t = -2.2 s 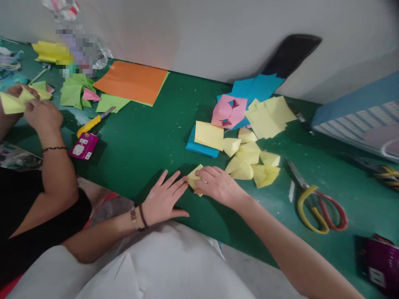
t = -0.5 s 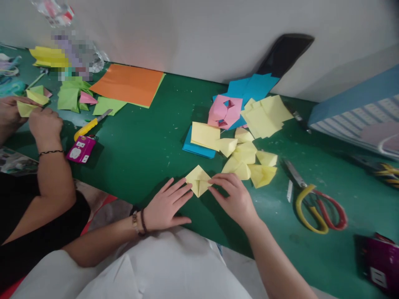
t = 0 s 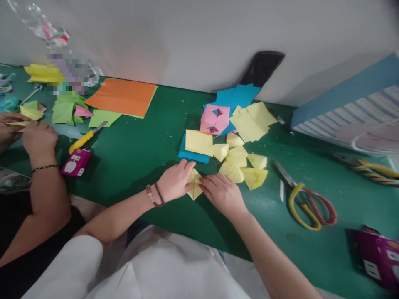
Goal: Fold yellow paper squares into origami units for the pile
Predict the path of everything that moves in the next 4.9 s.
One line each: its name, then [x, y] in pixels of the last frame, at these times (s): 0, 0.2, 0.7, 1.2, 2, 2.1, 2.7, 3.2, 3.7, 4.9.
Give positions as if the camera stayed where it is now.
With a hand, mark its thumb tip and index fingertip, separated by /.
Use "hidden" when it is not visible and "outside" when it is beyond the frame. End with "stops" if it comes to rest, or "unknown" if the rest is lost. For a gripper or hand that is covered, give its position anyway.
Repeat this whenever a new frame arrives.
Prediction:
folded yellow origami paper: [195, 184] [194, 179] [197, 172] [195, 173] [202, 171] [202, 171] [200, 174] [199, 174] [195, 171] [197, 176]
left hand: [190, 183]/[195, 166] [186, 175]/[191, 170] [180, 167]/[181, 165] [188, 170]/[193, 167] [196, 169]/[195, 164] [197, 170]/[198, 166] [196, 163]/[198, 172] [192, 165]/[197, 169] [198, 164]/[200, 167] [196, 166]/[195, 167]
right hand: [202, 184]/[201, 182] [199, 182]/[198, 173] [203, 174]/[202, 161] [202, 174]/[206, 157] [212, 171]/[218, 152] [212, 169]/[220, 153] [213, 171]/[213, 161] [210, 171]/[204, 167] [202, 176]/[195, 171] [208, 174]/[204, 170]

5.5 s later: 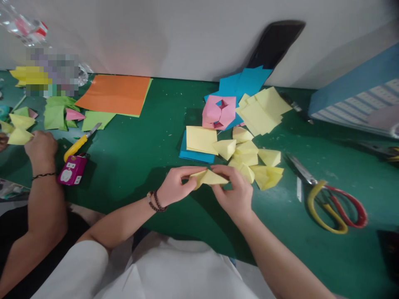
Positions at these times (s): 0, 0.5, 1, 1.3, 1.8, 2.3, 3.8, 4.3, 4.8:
left hand: [200, 176]/[209, 170] [197, 176]/[200, 162] [194, 174]/[196, 160] [194, 178]/[202, 163] [200, 181]/[206, 165] [200, 182]/[206, 168] [195, 176]/[201, 169] stops
right hand: [214, 177]/[211, 172] [206, 179]/[204, 176] [209, 180]/[200, 179] [207, 180]/[205, 175] [206, 175]/[206, 171] [208, 175]/[204, 173] [212, 173]/[210, 171] [209, 175]/[209, 163] [210, 176]/[205, 169]

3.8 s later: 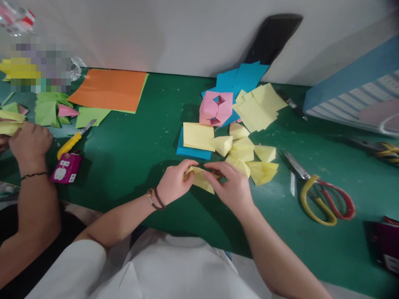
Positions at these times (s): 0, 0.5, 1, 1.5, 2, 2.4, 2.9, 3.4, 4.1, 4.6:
folded yellow origami paper: [201, 179] [200, 173] [200, 177] [200, 181] [199, 182] [199, 182] [197, 176] [197, 179] [196, 176] [193, 177]
right hand: [208, 169]/[206, 168] [205, 172]/[206, 159] [206, 173]/[202, 165] [203, 173]/[202, 175] [202, 172]/[205, 174] [201, 174]/[204, 175] [204, 172]/[208, 172] [207, 173]/[204, 175] [202, 175]/[202, 172] [199, 175]/[200, 178]

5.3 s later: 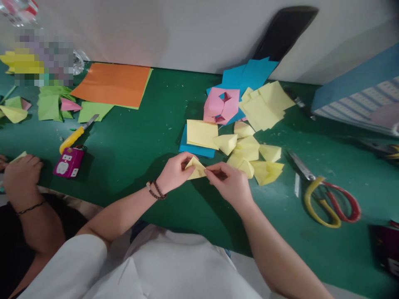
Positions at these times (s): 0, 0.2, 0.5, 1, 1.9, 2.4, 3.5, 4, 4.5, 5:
folded yellow origami paper: [196, 169] [196, 170] [197, 174] [196, 176] [196, 175] [197, 175] [198, 172] [220, 144] [225, 146] [225, 150]
left hand: [193, 167]/[198, 162] [194, 169]/[199, 166] [200, 167]/[200, 168] [200, 167]/[200, 169] [199, 165]/[199, 168] [201, 167]/[201, 170] [207, 176]/[206, 175] [231, 145]/[225, 111] [234, 160]/[229, 127] [236, 163]/[225, 135]
right hand: [206, 171]/[206, 171] [205, 170]/[205, 169] [206, 170]/[205, 171] [205, 170]/[203, 171] [207, 169]/[205, 171] [210, 170]/[207, 170] [217, 165]/[208, 141] [246, 149]/[239, 121] [239, 148]/[228, 122] [237, 154]/[225, 124]

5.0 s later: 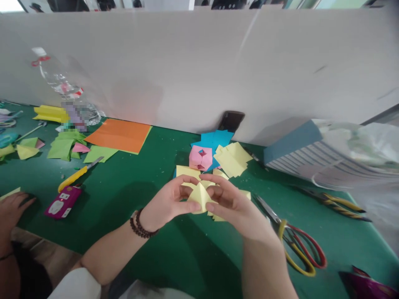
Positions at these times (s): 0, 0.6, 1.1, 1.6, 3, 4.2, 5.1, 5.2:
folded yellow origami paper: [199, 197] [203, 203] [202, 195] [202, 198] [200, 189] [195, 183] [188, 176] [188, 175]
left hand: [205, 207]/[200, 186] [204, 205]/[198, 186] [206, 206]/[200, 180] [203, 196]/[203, 181] [205, 204]/[200, 177] [196, 184]/[191, 172] [188, 177]/[180, 167] [189, 177]/[180, 167]
right hand: [206, 201]/[200, 178] [206, 213]/[200, 181] [206, 201]/[205, 180] [206, 200]/[203, 174] [204, 197]/[204, 169] [211, 188]/[223, 201] [196, 223]/[185, 225] [195, 223]/[184, 226]

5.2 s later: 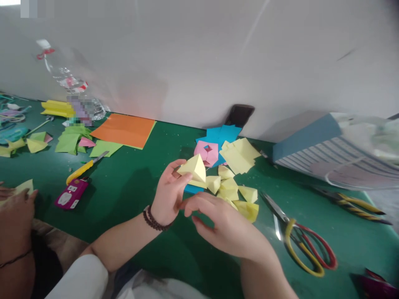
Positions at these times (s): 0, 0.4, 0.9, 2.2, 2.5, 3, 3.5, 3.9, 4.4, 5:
folded yellow origami paper: [194, 170] [201, 172] [210, 189] [209, 197] [208, 185] [204, 190] [196, 192] [205, 192] [206, 188] [206, 186]
left hand: [194, 172]/[186, 162] [198, 179]/[190, 163] [210, 192]/[204, 173] [191, 174]/[204, 182] [194, 174]/[197, 165] [203, 186]/[206, 177] [193, 190]/[202, 179] [202, 186]/[207, 177] [216, 215]/[208, 165] [204, 186]/[206, 174]
right hand: [200, 218]/[189, 220] [227, 176]/[226, 168] [219, 189]/[217, 176] [214, 193]/[210, 176] [218, 197]/[215, 202] [221, 199]/[212, 201] [214, 200]/[208, 185] [223, 193]/[212, 182] [226, 192]/[216, 179] [219, 194]/[215, 182]

